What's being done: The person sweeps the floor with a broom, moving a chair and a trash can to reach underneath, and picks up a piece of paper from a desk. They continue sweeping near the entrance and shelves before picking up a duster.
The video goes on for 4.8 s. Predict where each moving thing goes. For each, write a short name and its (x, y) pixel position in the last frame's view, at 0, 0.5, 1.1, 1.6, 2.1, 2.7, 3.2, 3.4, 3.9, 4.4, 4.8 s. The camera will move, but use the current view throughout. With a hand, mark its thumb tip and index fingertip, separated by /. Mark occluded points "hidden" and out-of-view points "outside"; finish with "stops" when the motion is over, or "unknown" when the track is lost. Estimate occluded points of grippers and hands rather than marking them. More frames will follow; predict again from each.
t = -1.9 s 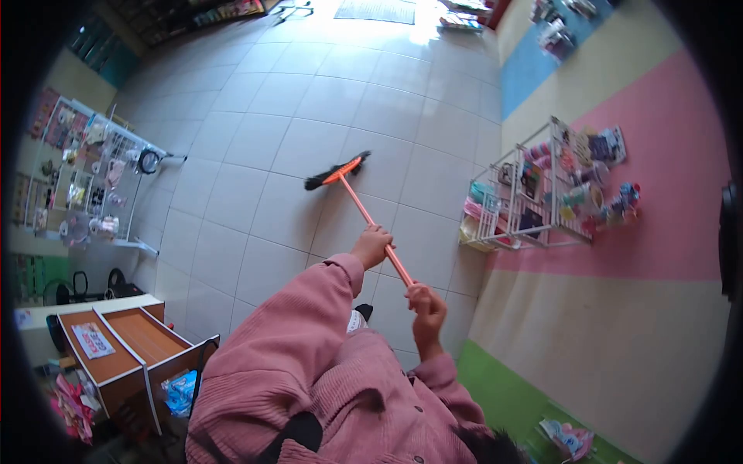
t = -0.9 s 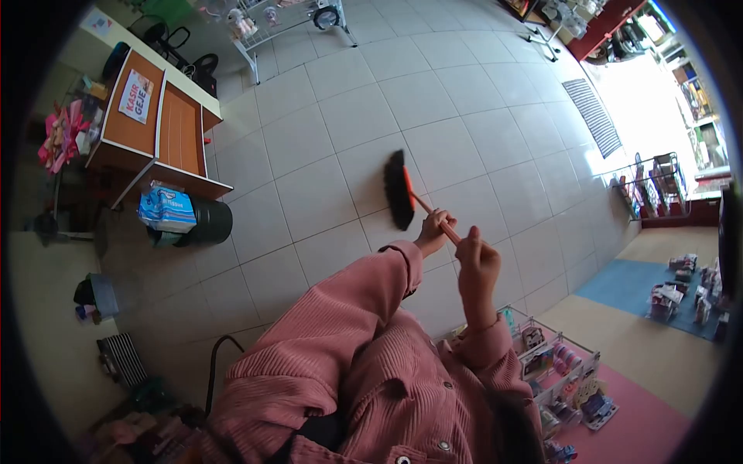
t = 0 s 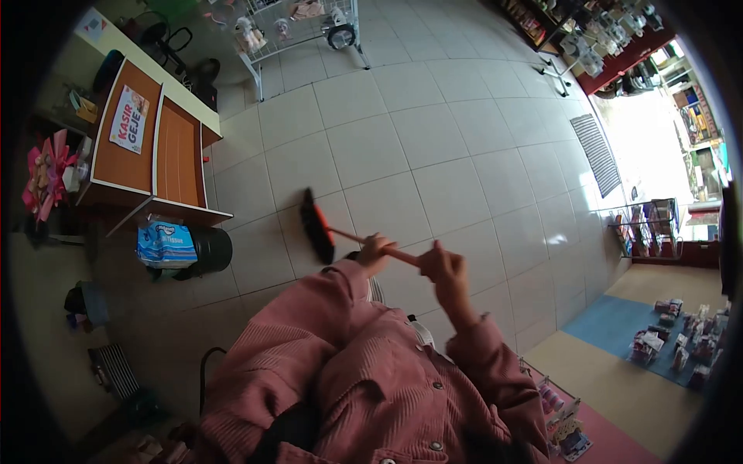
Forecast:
orange broom with black bristles: (354, 239) (394, 147) (278, 155) (414, 59) (275, 41) (370, 6) (458, 31) (491, 18) (505, 92) (544, 93) (560, 107)
left hand: (394, 248)/(387, 253) (421, 188)/(411, 189) (312, 174)/(308, 179) (432, 93)/(430, 96) (310, 60)/(304, 66) (388, 39)/(383, 45) (435, 56)/(446, 51) (477, 58)/(485, 55) (463, 108)/(462, 113) (515, 115)/(514, 112) (528, 125)/(522, 125)
right hand: (433, 244)/(421, 272) (354, 188)/(378, 204) (327, 133)/(330, 152) (375, 49)/(387, 55) (335, 1)/(336, 14) outside (418, 3)/(418, 11) outside (508, 40)/(495, 43) (539, 88)/(529, 82) (589, 76)/(572, 67)

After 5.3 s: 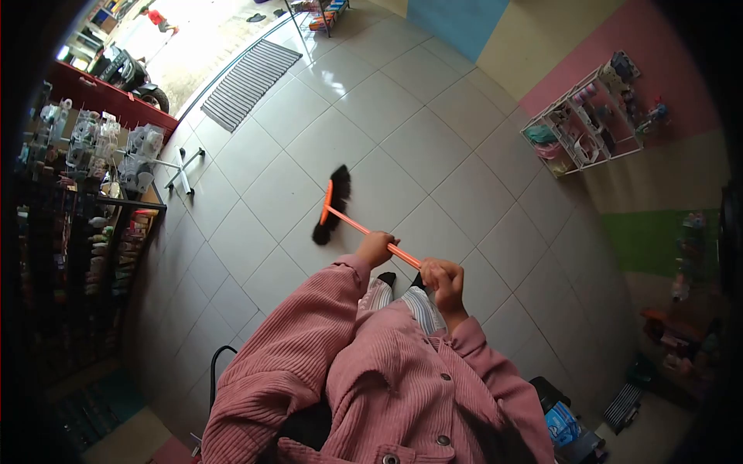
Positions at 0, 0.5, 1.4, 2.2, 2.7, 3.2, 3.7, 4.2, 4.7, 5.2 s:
orange broom with black bristles: (362, 230) (420, 196) (319, 120) (224, 156) (168, 75) (182, 102) (182, 107) (160, 73) (149, 44) (218, 61)
left hand: (402, 243)/(393, 246) (462, 212)/(457, 214) (372, 138)/(367, 143) (262, 140)/(260, 144) (195, 58)/(193, 62) (202, 96)/(205, 96) (203, 102)/(204, 101) (169, 61)/(172, 61) (155, 27)/(155, 31) (231, 71)/(233, 70)
right hand: (439, 266)/(442, 285) (524, 193)/(528, 216) (391, 98)/(395, 116) (208, 79)/(220, 85) (150, 25)/(163, 22) (159, 72)/(167, 65) (160, 73)/(168, 67) (139, 47)/(147, 41) (134, 8)/(137, 10) (187, 52)/(191, 49)

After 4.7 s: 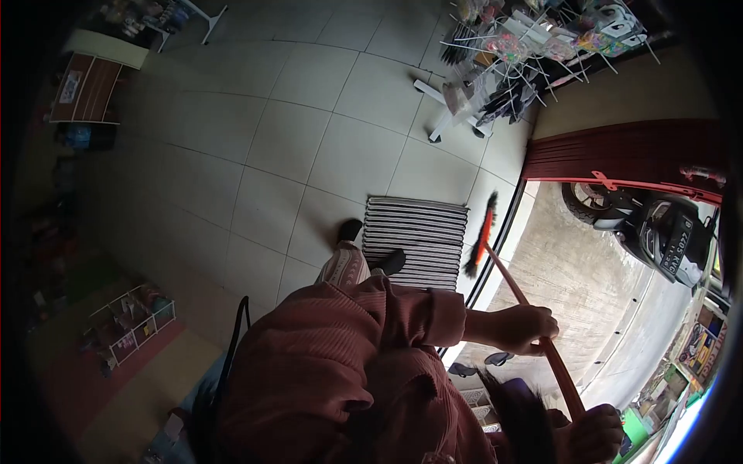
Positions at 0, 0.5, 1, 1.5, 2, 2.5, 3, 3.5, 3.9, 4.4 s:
orange broom with black bristles: (514, 290) (249, 246) (506, 238) (570, 335) (522, 378) (220, 217) (194, 230) (364, 207) (535, 236) (581, 281)
left hand: (543, 349)/(538, 337) (291, 244)/(287, 247) (521, 276)/(520, 269) (452, 280)/(449, 277) (368, 229)/(372, 221) (309, 221)/(296, 217) (236, 228)/(235, 229) (416, 226)/(417, 224) (533, 261)/(529, 261) (566, 302)/(560, 299)
right hand: outside/(573, 449) (322, 260)/(317, 269) (528, 292)/(516, 302) (634, 352)/(627, 348) (605, 411)/(581, 413) (309, 318)/(322, 304) (211, 225)/(220, 244) (515, 237)/(486, 281) (627, 349)/(604, 354) (620, 326)/(601, 342)

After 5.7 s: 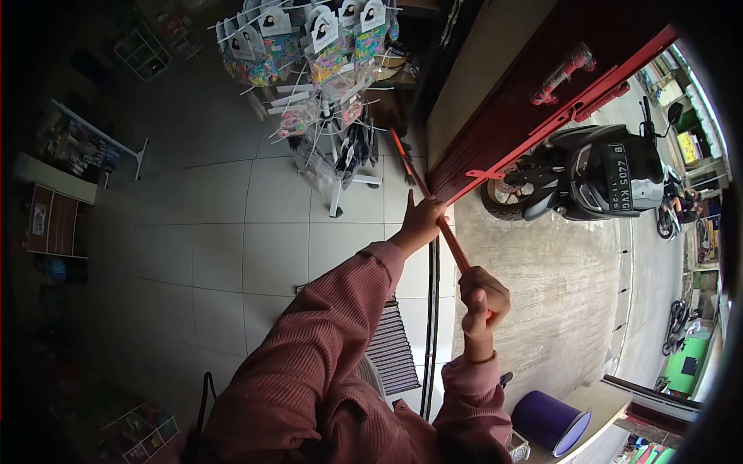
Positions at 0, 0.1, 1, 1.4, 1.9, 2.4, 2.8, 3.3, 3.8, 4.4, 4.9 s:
orange broom with black bristles: (427, 195) (420, 180) (397, 258) (381, 303) (188, 336) (161, 303) (146, 305) (140, 254) (123, 128) (142, 55) (188, 6)
left hand: (450, 221)/(445, 221) (434, 212)/(433, 208) (403, 298)/(408, 284) (291, 309)/(296, 296) (242, 329)/(245, 312) (202, 313)/(202, 305) (193, 305)/(194, 301) (185, 269)/(185, 269) (152, 152)/(152, 159) (161, 71)/(160, 79) (199, 22)/(199, 28)
right hand: (487, 286)/(475, 301) (466, 250)/(450, 265) (347, 275)/(353, 297) (319, 281)/(327, 295) (92, 343)/(116, 362) (92, 368)/(114, 378) (82, 338)/(100, 345) (76, 246)/(88, 246) (115, 62)/(122, 68) (141, 16)/(144, 17) outside

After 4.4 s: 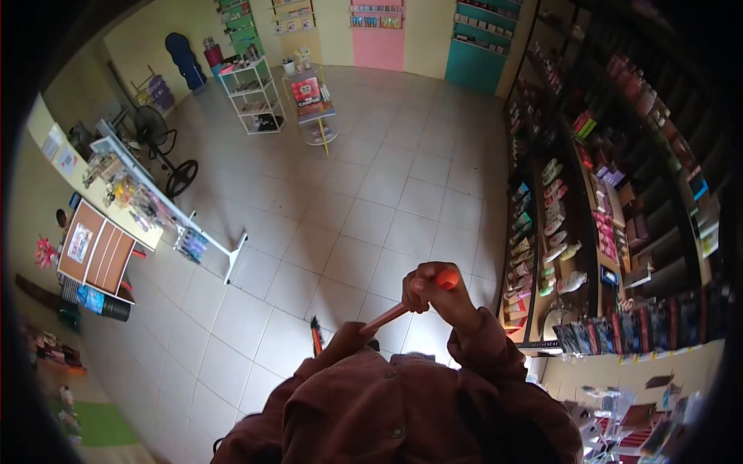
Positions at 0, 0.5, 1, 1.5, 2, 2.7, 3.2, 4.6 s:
orange broom with black bristles: (367, 328) (416, 173) (401, 109) (393, 51) (381, 27) (348, 17) (325, 11) (246, 20)
left hand: (375, 330)/(369, 337) (414, 202)/(409, 208) (397, 143)/(392, 150) (395, 74)/(392, 78) (382, 43)/(379, 46) (353, 30)/(352, 33) (324, 24)/(323, 23) (241, 44)/(239, 44)
right hand: (414, 286)/(425, 300) (475, 120)/(478, 135) (422, 62)/(427, 70) (407, 22)/(411, 28) (397, 4)/(399, 8) outside/(353, 0) outside (242, 19)/(244, 19)

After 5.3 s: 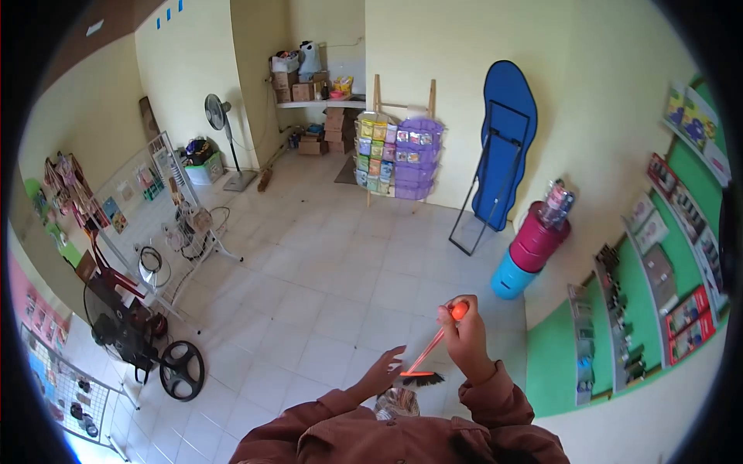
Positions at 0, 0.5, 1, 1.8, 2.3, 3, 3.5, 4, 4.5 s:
orange broom with black bristles: (425, 353) (353, 207) (314, 142) (295, 107) (295, 103) (283, 109) (276, 108) (277, 121) (277, 120)
brown feather duster with blue handle: (266, 176) (266, 176) (266, 176) (266, 176) (266, 176) (266, 176) (266, 176) (268, 176) (276, 146)
left hand: (402, 370)/(404, 349) (363, 245)/(357, 224) (324, 167)/(324, 164) (301, 122)/(302, 121) (296, 109)/(296, 108) (276, 131)/(276, 132) (276, 150)/(275, 152) (273, 170)/(270, 170) (277, 146)/(274, 143)
right hand: (442, 308)/(452, 306) (348, 164)/(350, 160) (316, 111)/(312, 111) (297, 95)/(294, 94) (294, 100)/(294, 99) (280, 105)/(281, 104) (274, 102)/(274, 102) stops

